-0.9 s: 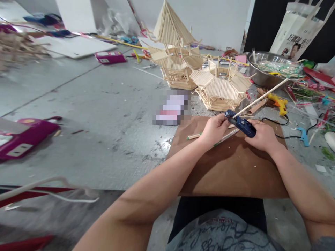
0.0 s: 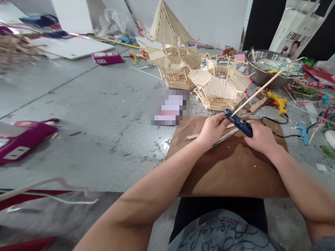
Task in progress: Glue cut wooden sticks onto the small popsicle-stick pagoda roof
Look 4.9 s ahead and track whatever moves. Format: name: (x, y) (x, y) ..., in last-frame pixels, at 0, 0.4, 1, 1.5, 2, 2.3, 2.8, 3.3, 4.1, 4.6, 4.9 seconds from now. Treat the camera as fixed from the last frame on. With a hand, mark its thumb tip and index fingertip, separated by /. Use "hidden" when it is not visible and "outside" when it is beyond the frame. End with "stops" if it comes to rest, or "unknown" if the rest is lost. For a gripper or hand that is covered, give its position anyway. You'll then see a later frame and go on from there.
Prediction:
long bare wooden stick: (255, 95) (256, 96) (260, 97) (265, 103) (264, 104) (263, 101) (262, 98) (261, 99) (263, 101) (261, 100) (260, 99)
left hand: (230, 119)/(232, 124) (230, 120)/(231, 122) (234, 118)/(235, 124) (237, 123)/(233, 130) (235, 125)/(232, 130) (237, 123)/(234, 129) (234, 120)/(232, 126) (233, 121)/(233, 125) (235, 124)/(231, 129) (236, 120)/(234, 124) (237, 120)/(235, 126)

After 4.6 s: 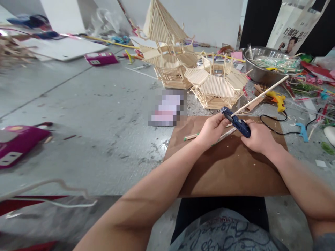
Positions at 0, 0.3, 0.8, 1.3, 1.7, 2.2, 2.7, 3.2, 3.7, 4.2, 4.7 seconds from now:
blue pipe cutter: (241, 125) (242, 125) (242, 126) (242, 126) (242, 126) (242, 126) (243, 126) (242, 127) (249, 139) stops
long bare wooden stick: (259, 97) (258, 97) (259, 99) (260, 98) (259, 97) (258, 98) (258, 96) (255, 97) (249, 115) stops
left hand: (234, 119)/(232, 123) (235, 118)/(233, 124) (234, 122)/(227, 128) (232, 125)/(227, 129) (232, 123)/(228, 129) (232, 124)/(226, 130) (233, 124)/(228, 128) (233, 121)/(227, 126) (231, 128)/(228, 134) (227, 132)/(227, 133) (227, 131)/(226, 132)
right hand: (242, 135)/(242, 127) (243, 135)/(242, 124) (245, 136)/(242, 121) (245, 136)/(241, 121) (244, 136)/(241, 120) (244, 136)/(242, 124) (245, 137)/(243, 126) (243, 137)/(243, 130) (247, 148)/(250, 151) (245, 148)/(250, 151) (244, 147)/(249, 151)

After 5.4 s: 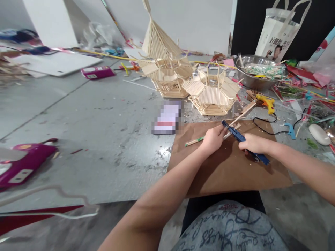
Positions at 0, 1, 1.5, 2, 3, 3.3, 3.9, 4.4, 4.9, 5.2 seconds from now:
blue pipe cutter: (242, 139) (241, 132) (244, 128) (242, 137) stops
long bare wooden stick: (241, 116) (240, 106) (233, 103) (237, 108) (247, 127) (244, 124) (242, 118) (239, 117) (235, 117) (235, 117)
short cut wooden stick piece: hidden hidden hidden hidden hidden hidden (226, 124) (227, 118) (215, 77) (214, 77)
left hand: (226, 129)/(226, 136) (226, 122)/(224, 130) (221, 122)/(221, 127) (221, 125)/(221, 130) (224, 130)/(222, 136) (230, 132)/(226, 140) (227, 125)/(228, 123) (229, 122)/(226, 123) (209, 83)/(210, 76) (210, 80)/(210, 76)
right hand: (241, 148)/(243, 148) (243, 144)/(237, 138) (244, 138)/(243, 126) (231, 125)/(227, 122) (230, 128)/(231, 132) (230, 132)/(229, 136) (235, 121)/(230, 117) (227, 120)/(230, 121) (219, 77)/(223, 79) (215, 77)/(218, 79)

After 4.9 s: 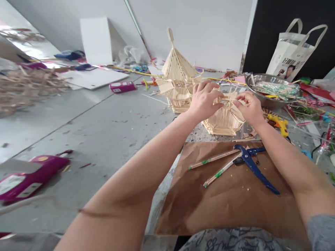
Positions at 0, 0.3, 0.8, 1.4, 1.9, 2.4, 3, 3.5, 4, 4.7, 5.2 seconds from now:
blue pipe cutter: (250, 161) (250, 161) (250, 161) (250, 161) (254, 162) (275, 139) (267, 125) (270, 131) (254, 141) stops
short cut wooden stick piece: (228, 100) (226, 99) (226, 99) (226, 99) (247, 134) (244, 139) (243, 141) (242, 138) (240, 135) stops
left hand: (222, 104)/(223, 98) (223, 101)/(223, 98) (223, 98)/(223, 99) (226, 98)/(223, 101) (249, 139)/(247, 141) (245, 144)/(241, 145) (247, 145)/(240, 147) (241, 142)/(240, 144) (232, 139)/(241, 136) (235, 139)/(239, 141) (236, 139)/(239, 144)
right hand: (233, 100)/(235, 102) (228, 100)/(231, 101) (226, 100)/(229, 101) (241, 108)/(241, 104) (255, 174)/(260, 172) (279, 153)/(284, 154) (265, 146)/(257, 130) (261, 144)/(260, 134) (256, 151)/(251, 134) (257, 152)/(251, 137) (257, 154)/(251, 140)

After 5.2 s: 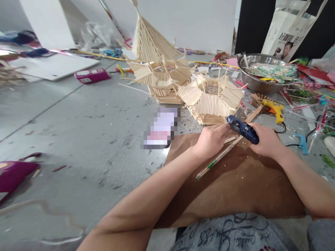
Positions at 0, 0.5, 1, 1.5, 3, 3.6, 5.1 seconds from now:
blue pipe cutter: (248, 131) (247, 132) (249, 130) (258, 125) (245, 131) (246, 133) (250, 128)
short cut wooden stick piece: (231, 124) (232, 125) (234, 126) (235, 130) (231, 126) hidden (233, 124)
left hand: (226, 129)/(231, 134) (226, 130)/(230, 134) (229, 130)/(233, 129) (238, 130)/(233, 134) (224, 129)/(233, 128) (230, 130)/(230, 138) (229, 126)/(231, 128)
right hand: (251, 142)/(245, 129) (248, 142)/(244, 132) (249, 139)/(247, 132) (243, 137)/(243, 133) (247, 140)/(243, 125) (247, 141)/(244, 130) (248, 134)/(249, 125)

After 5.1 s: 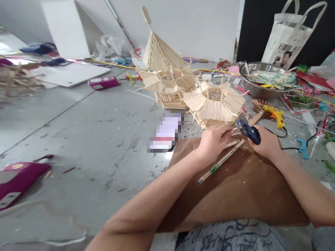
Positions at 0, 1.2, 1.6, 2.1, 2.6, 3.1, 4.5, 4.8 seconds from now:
blue pipe cutter: (251, 132) (245, 146) stops
short cut wooden stick piece: (235, 129) (221, 87) (219, 89) (219, 91) (220, 91) (220, 91) (220, 89) (208, 77)
left hand: (231, 131)/(233, 132) (219, 93)/(215, 93) (218, 90)/(213, 93) (216, 89)/(212, 93) (216, 88)/(213, 94) (216, 88)/(212, 95) (215, 87)/(215, 92) (211, 75)/(212, 79)
right hand: (250, 139)/(250, 130) (222, 94)/(219, 89) (220, 95)/(216, 94) (219, 93)/(218, 94) (220, 93)/(219, 93) (220, 93)/(219, 92) (220, 96)/(217, 93) (225, 93)/(222, 88)

